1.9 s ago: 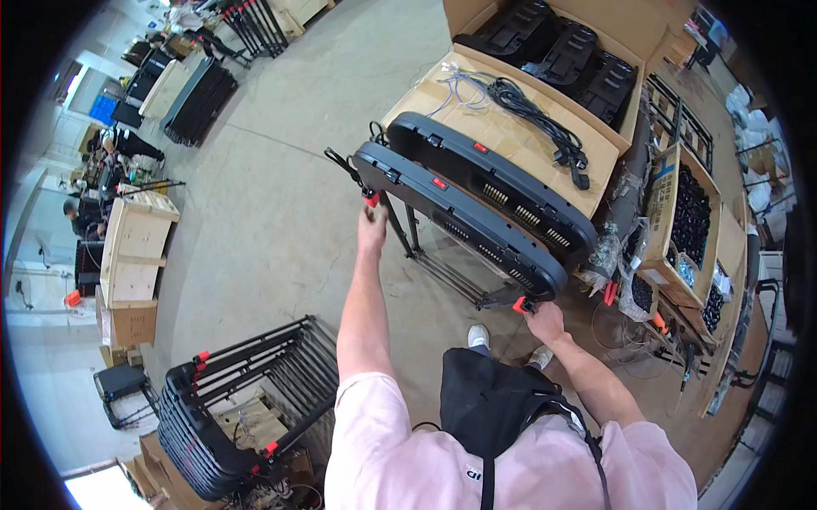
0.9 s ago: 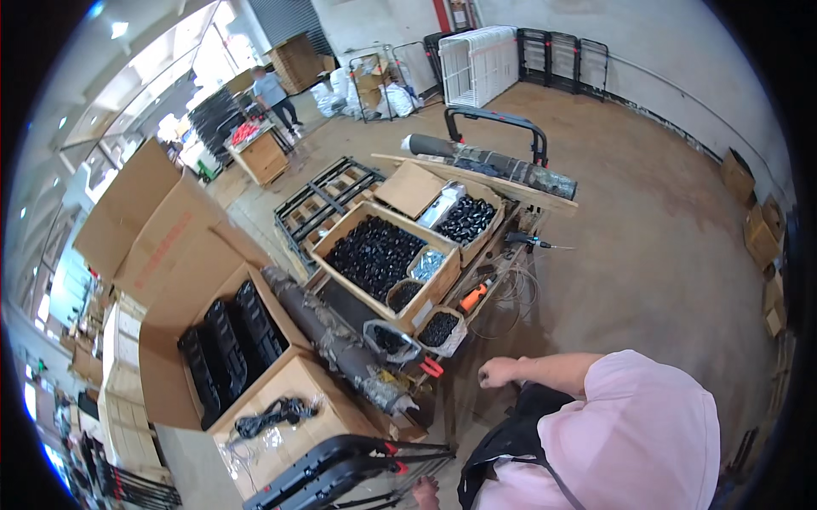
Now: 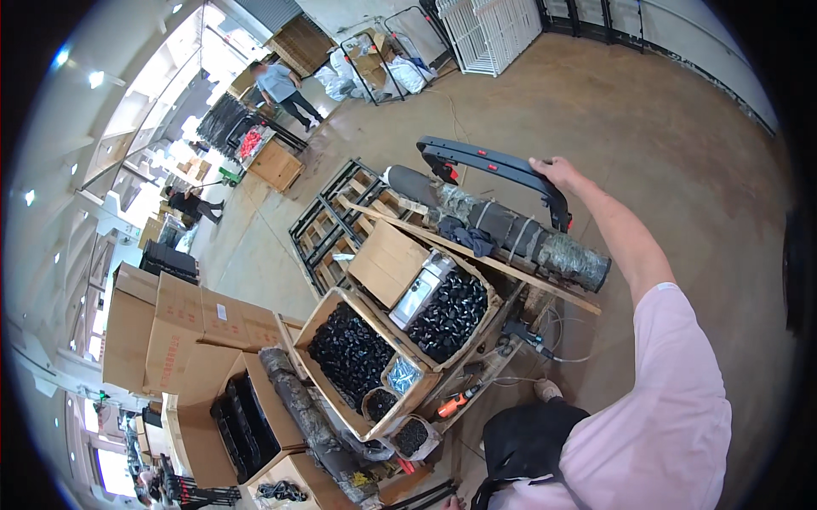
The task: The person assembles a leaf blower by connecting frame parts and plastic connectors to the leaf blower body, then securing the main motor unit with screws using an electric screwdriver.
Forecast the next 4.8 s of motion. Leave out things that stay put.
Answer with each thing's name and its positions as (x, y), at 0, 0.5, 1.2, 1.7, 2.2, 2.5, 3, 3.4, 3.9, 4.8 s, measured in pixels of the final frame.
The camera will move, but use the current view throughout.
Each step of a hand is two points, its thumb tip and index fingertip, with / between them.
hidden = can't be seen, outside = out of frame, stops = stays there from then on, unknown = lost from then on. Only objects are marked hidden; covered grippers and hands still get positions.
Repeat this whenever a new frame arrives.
black metal frame with red clips: (492, 159) (525, 174) (628, 299) (623, 358) (629, 386) (617, 313) (546, 291) (503, 287) (430, 319) (390, 368)
pneumatic screwdriver with hose: (521, 334) (521, 334) (521, 334) (521, 334) (521, 334) (521, 334) (521, 334) (521, 334) (521, 334) (539, 284)
left hand: (458, 497)/(452, 494) (447, 507)/(443, 507) (605, 344)/(608, 344) (626, 380)/(618, 390) (600, 432)/(593, 433) (481, 362)/(479, 363) (377, 334)/(378, 343) (350, 355)/(341, 356) (348, 469)/(336, 472) (445, 286)/(448, 278)
right hand: (531, 164)/(539, 167) (581, 171)/(586, 180) (658, 335)/(650, 342) (610, 446)/(593, 449) (593, 439)/(581, 441) (665, 413)/(653, 414) (695, 353)/(691, 357) (644, 310)/(642, 313) (536, 284)/(540, 269) (541, 298)/(551, 291)

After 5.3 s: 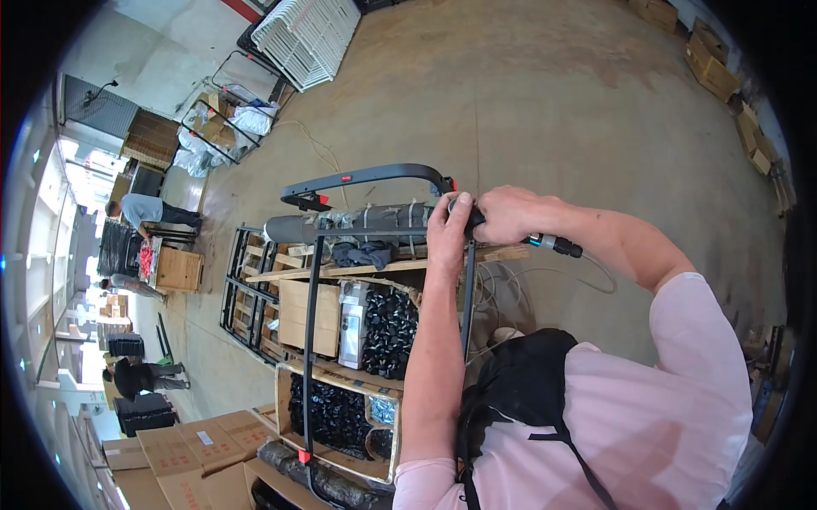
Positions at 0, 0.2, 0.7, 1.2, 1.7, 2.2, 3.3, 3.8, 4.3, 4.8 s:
pneumatic screwdriver with hose: (485, 223) (484, 222) (491, 241) (494, 241) (460, 299) (338, 246) (276, 227) (274, 229) (273, 239) (265, 404)
left hand: (461, 195)/(472, 198) (460, 199)/(468, 201) (472, 216)/(479, 218) (477, 215)/(483, 219) (483, 204)/(488, 209) (354, 209)/(364, 214) (280, 220)/(291, 221) (282, 221)/(293, 221) (290, 256)/(289, 264) (328, 392)/(345, 378)
right hand: (484, 234)/(499, 228) (481, 238)/(498, 231) (491, 253)/(508, 250) (494, 254)/(506, 250) (497, 250)/(501, 249) (379, 243)/(394, 242) (307, 239)/(319, 235) (313, 242)/(321, 241) (314, 241)/(320, 237) (332, 349)/(314, 330)

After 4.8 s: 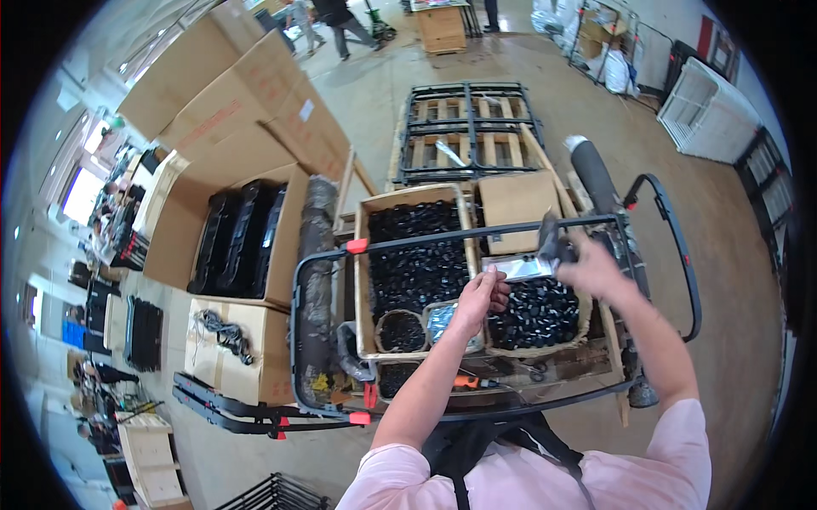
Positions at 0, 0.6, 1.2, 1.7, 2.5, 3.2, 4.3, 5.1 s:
pneumatic screwdriver with hose: (555, 249) (368, 319) (370, 312) (371, 308) (370, 308) (373, 316) (380, 307) (382, 301)
left hand: (489, 267)/(504, 279) (363, 298)/(363, 308) (364, 291)/(364, 302) (365, 287)/(361, 296) (368, 287)/(359, 295) (370, 297)/(362, 303) (380, 289)/(367, 295) (383, 282)/(368, 287)
right hand: (561, 274)/(563, 241) (378, 338)/(376, 307) (376, 330)/(378, 301) (373, 325)/(376, 288) (372, 325)/(372, 304) (377, 336)/(378, 311) (387, 327)/(390, 297) (388, 319)/(389, 291)

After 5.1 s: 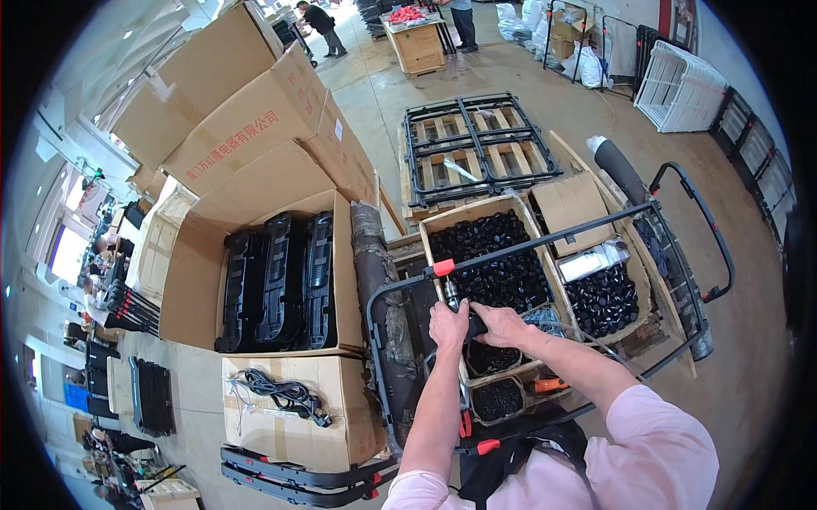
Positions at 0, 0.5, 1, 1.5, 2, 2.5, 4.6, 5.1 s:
pneumatic screwdriver with hose: (468, 321) (468, 322) (468, 329) (476, 355) (508, 471) (492, 483) (489, 484) (499, 477)
left hand: (466, 301)/(445, 310) (466, 303)/(446, 311) (468, 309)/(446, 314) (479, 335)/(461, 343) (503, 466)/(494, 465) (483, 468)/(482, 473) (483, 468)/(480, 473) (492, 461)/(488, 466)
right hand: (480, 338)/(476, 309) (478, 343)/(473, 318) (479, 348)/(473, 323) (496, 379)/(491, 348) (523, 490)/(515, 469) (504, 499)/(500, 474) (500, 501)/(499, 483) (510, 495)/(510, 471)

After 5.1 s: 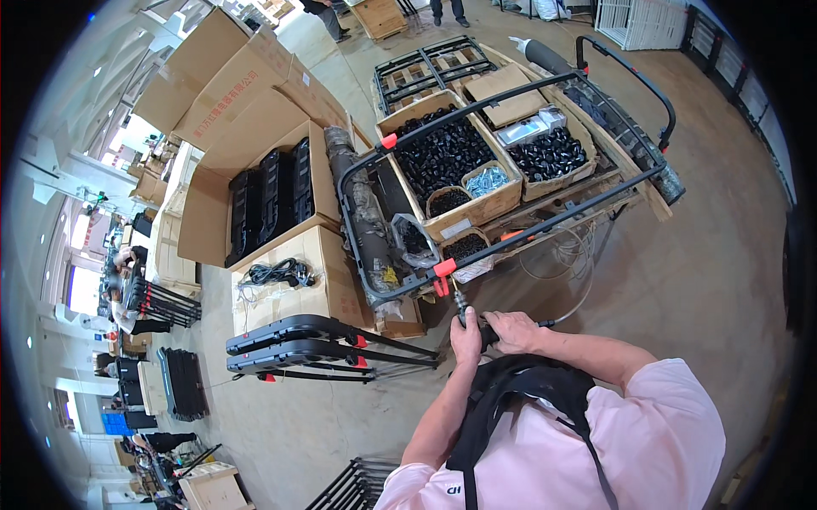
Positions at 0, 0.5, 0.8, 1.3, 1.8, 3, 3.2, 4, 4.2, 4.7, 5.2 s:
pneumatic screwdriver with hose: (483, 330) (482, 323) (479, 319) (480, 321) (483, 325) (596, 204) stops
black threaded foot knob: hidden hidden hidden hidden hidden hidden hidden (554, 82) (557, 73) (572, 76) (562, 75)
black threaded foot knob: hidden hidden hidden hidden hidden hidden hidden hidden (561, 164) (590, 147) (644, 160)
left hand: (469, 309)/(470, 321) (468, 304)/(467, 316) (465, 302)/(464, 314) (469, 302)/(466, 314) (474, 307)/(472, 317) (519, 185)/(515, 186) (519, 185)/(514, 188) (560, 84)/(555, 82) (561, 74)/(557, 72) (570, 78)/(576, 73) (564, 76)/(567, 71)
right hand: (496, 347)/(489, 318) (494, 342)/(487, 311) (491, 340)/(483, 307) (491, 340)/(485, 319) (496, 346)/(488, 323) (599, 224)/(604, 208) (599, 225)/(603, 209) (563, 174)/(562, 173) (560, 172)/(557, 168) (593, 155)/(586, 148) (642, 166)/(643, 157)

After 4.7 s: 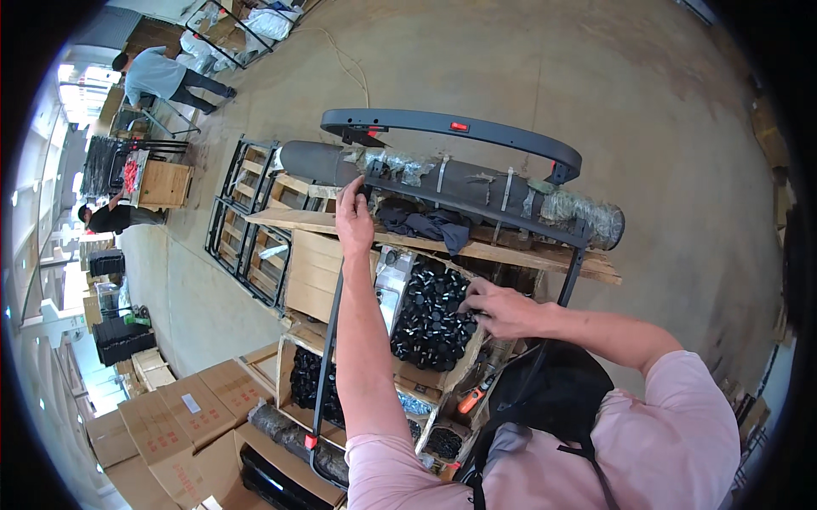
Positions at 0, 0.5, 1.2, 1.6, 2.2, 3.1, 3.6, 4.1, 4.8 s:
black threaded foot knob: (361, 190) (348, 198) (356, 193) (354, 197) (343, 202) (355, 185) (377, 262) (435, 374) (480, 418)
black threaded foot knob: (470, 306) (553, 280) (582, 259) (580, 260) (570, 265) (575, 256) hidden hidden (586, 242)
left hand: (361, 196)/(361, 178) (352, 196)/(348, 181) (359, 198)/(351, 182) (355, 202)/(352, 184) (342, 204)/(334, 186) (362, 188)/(354, 178) (360, 264)/(375, 250) (417, 377)/(437, 364) (471, 415)/(480, 410)
right hand: (482, 321)/(467, 313) (556, 295)/(549, 273) (589, 271)/(581, 254) (588, 273)/(581, 257) (572, 273)/(577, 255) (573, 268)/(586, 250) (570, 256)/(587, 243) (582, 259)/(588, 236) (602, 257)/(605, 241)

